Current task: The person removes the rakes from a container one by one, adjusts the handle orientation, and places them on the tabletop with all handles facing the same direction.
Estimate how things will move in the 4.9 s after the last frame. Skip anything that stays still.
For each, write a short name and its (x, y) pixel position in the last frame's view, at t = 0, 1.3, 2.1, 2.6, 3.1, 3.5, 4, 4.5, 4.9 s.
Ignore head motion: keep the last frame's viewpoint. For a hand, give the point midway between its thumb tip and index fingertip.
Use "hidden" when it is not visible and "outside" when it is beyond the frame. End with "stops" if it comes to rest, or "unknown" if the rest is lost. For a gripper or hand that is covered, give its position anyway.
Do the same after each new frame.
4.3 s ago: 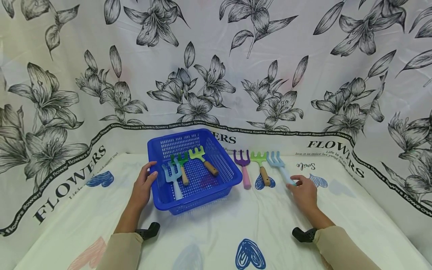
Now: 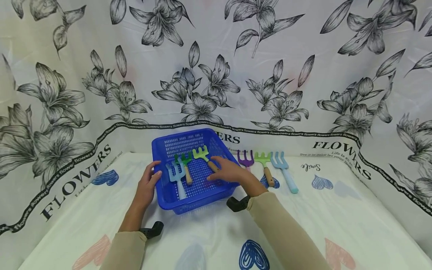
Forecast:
right hand: (204, 168) (199, 173) (200, 177) (199, 176) (199, 180) (199, 185) (198, 177) (202, 169) (203, 167)

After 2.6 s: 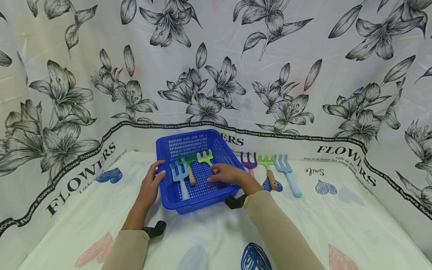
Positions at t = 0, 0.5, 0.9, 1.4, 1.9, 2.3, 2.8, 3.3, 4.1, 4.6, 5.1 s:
lime green rake with wooden handle: (211, 164) (211, 165) (212, 169) (211, 166) (212, 166) (212, 167) (211, 170) (227, 165) (249, 160) (270, 159) (292, 163)
right hand: (203, 176) (203, 181) (202, 185) (202, 177) (206, 170) (208, 167) (217, 165) (239, 160) (268, 157) (288, 159) (306, 164)

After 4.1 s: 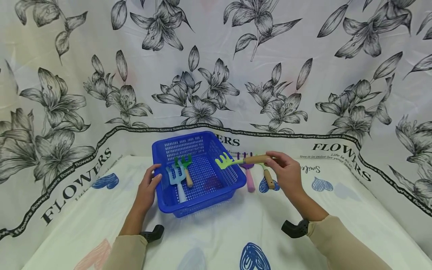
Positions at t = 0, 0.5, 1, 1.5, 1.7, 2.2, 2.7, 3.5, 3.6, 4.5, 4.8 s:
lime green rake with wooden handle: (242, 160) (264, 158) (287, 161) (299, 166) (303, 166) (305, 167) (303, 170) (301, 170) stops
right hand: (263, 157) (282, 158) (301, 162) (311, 167) (316, 168) (317, 175) (309, 184) (308, 185) (307, 183) (285, 169) (273, 168)

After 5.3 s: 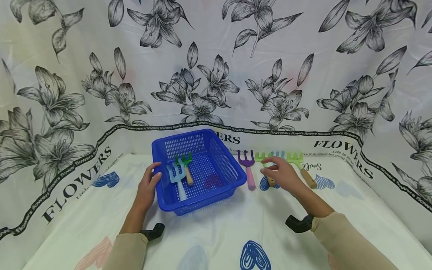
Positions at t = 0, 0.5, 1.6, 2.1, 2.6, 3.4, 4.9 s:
right hand: (257, 167) (241, 167) (210, 170) (196, 169) (193, 169) (185, 174) (177, 185)

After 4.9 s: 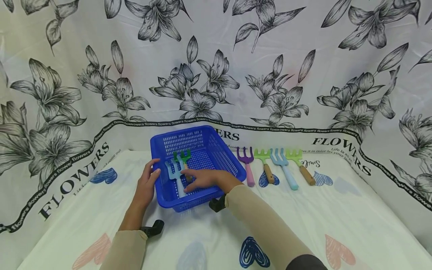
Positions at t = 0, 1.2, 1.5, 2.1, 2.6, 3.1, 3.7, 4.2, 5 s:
dark green rake with pale wooden handle: (185, 164) (188, 166) (188, 166) (191, 167) (191, 167) (195, 164) (199, 160) (203, 155) (204, 148)
light blue toy rake with pale handle: (178, 178) (178, 178) (178, 178) (178, 178) (178, 178) (182, 178) (184, 178) (186, 176) (187, 176)
right hand: (177, 182) (181, 181) (180, 186) (183, 184) (183, 181) (188, 169) (195, 160) (198, 153) (202, 146)

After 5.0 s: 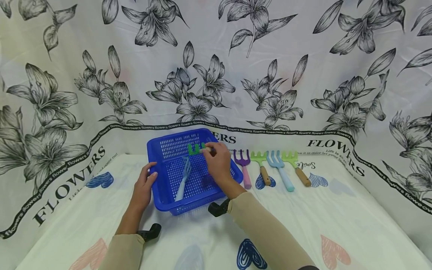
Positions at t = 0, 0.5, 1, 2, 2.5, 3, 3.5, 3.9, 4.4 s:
dark green rake with pale wooden handle: (201, 151) (200, 147) (201, 144) (236, 147) (254, 151) (271, 155) (289, 160) (303, 164) (314, 166)
light blue toy rake with pale handle: (184, 178) (175, 181) stops
right hand: (199, 148) (201, 145) (204, 145) (242, 149) (261, 152) (280, 157) (297, 160) (309, 163) (321, 166)

